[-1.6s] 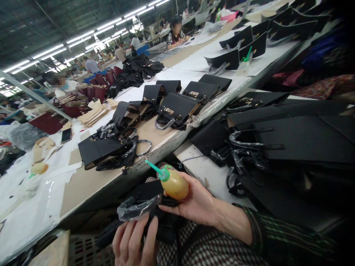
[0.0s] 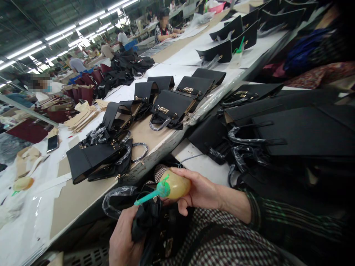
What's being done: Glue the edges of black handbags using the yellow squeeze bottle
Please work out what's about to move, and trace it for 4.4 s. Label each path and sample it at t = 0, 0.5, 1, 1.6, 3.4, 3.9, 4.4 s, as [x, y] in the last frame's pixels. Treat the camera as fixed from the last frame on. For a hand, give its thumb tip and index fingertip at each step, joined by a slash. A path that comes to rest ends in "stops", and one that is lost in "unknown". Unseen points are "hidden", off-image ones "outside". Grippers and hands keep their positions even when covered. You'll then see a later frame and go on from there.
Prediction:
yellow squeeze bottle with green nozzle: [175, 185] [176, 194] [193, 184] [182, 189] [165, 229] [171, 221] [176, 221]
black handbag with wrapped handles: [158, 229] [159, 234] [165, 229] [164, 235] hidden hidden outside
left hand: [143, 221]/[144, 209] [149, 223]/[145, 199] [154, 215]/[153, 206] [151, 218]/[153, 198] unknown
right hand: [172, 169]/[163, 185] [174, 175]/[166, 195] [191, 168]/[178, 179] [180, 170]/[166, 180] [166, 258]/[157, 207] [171, 246]/[165, 198] [177, 237]/[168, 198]

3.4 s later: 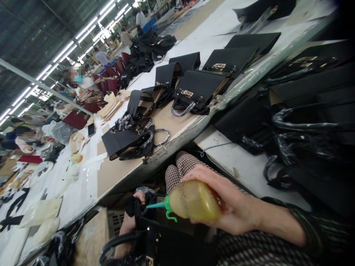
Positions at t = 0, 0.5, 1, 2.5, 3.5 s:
yellow squeeze bottle with green nozzle: [193, 201] [199, 196] [203, 197] [208, 167] [220, 182]
black handbag with wrapped handles: hidden hidden [167, 232] [178, 210] [178, 216]
right hand: [194, 225]/[185, 181] [198, 217]/[192, 176] [203, 212]/[196, 176] [202, 178]/[198, 161] [218, 195]/[209, 175]

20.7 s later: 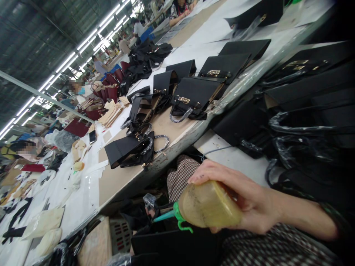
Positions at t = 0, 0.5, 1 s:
yellow squeeze bottle with green nozzle: [207, 205] [209, 187] [204, 176]
right hand: [214, 235]/[196, 183] [209, 207]/[200, 167] [202, 188]/[194, 164]

